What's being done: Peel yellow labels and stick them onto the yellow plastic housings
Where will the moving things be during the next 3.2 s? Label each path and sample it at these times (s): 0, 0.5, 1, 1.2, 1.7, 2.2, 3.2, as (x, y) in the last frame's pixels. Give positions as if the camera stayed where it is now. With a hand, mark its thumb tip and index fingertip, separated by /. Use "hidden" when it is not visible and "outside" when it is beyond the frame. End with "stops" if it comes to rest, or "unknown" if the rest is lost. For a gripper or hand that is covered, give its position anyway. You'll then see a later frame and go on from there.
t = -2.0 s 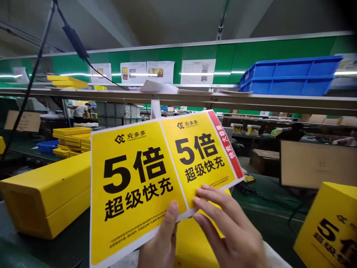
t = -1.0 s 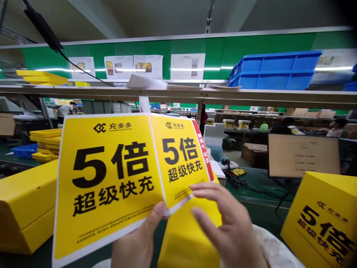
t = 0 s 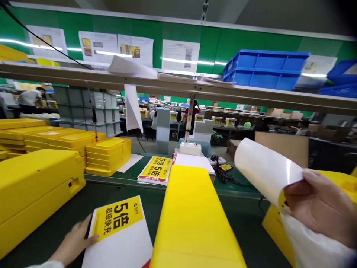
yellow printed label: (204, 173) (212, 165) (207, 155) (201, 159) (196, 181) (196, 189) (196, 189)
yellow printed label: (117, 217) (135, 198) stops
white backing sheet with red strip: (120, 240) (131, 242) (144, 244) stops
left hand: (102, 224)/(96, 216) (194, 168)/(188, 172) (185, 175)/(177, 169) (181, 175)/(172, 174) (180, 191)/(168, 197) (181, 202)/(168, 206) (181, 202)/(168, 206)

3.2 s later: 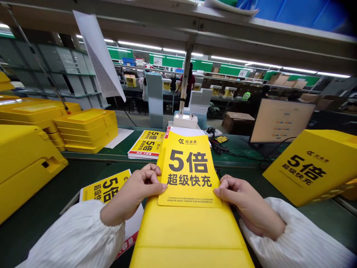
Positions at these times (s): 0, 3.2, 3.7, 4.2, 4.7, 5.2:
yellow printed label: (106, 189) (106, 189) (106, 189) (86, 174) hidden (124, 121)
white backing sheet with red strip: (131, 225) (131, 225) (131, 225) (63, 242) hidden hidden
yellow plastic housing: (190, 223) (195, 180) (197, 223) stops
left hand: (170, 186)/(153, 191) (146, 197)/(148, 183) (120, 209)/(116, 196) (77, 209)/(80, 213) unknown

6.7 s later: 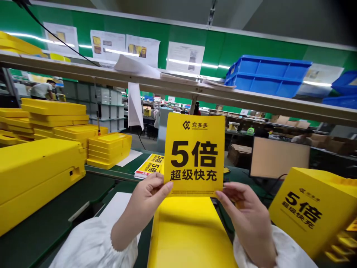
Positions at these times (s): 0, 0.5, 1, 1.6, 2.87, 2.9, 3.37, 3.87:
yellow printed label: (194, 154) (205, 197) (199, 178) (190, 186) stops
left hand: (174, 183)/(173, 190) (179, 183)/(172, 184) (179, 179)/(168, 184) (173, 194)/(162, 199) stops
right hand: (220, 194)/(223, 190) (214, 191)/(213, 193) (212, 186)/(217, 196) (208, 204)/(217, 215) (207, 206)/(217, 218) stops

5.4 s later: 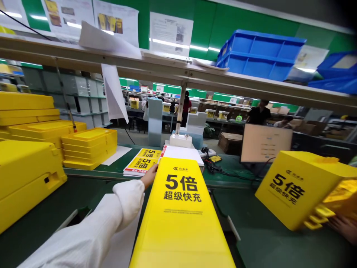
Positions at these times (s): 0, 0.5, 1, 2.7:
white backing sheet with red strip: (123, 234) (123, 234) (94, 226) (185, 140)
yellow plastic housing: (182, 216) (199, 222) hidden (168, 188)
left hand: (164, 170)/(164, 165) (141, 175)/(139, 178) (74, 222)/(70, 222) (166, 136)/(163, 138)

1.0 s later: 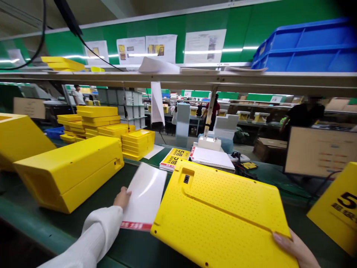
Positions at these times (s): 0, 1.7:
white backing sheet with red strip: (144, 197) (217, 136)
left hand: (132, 191)/(130, 191) (197, 135)/(194, 136)

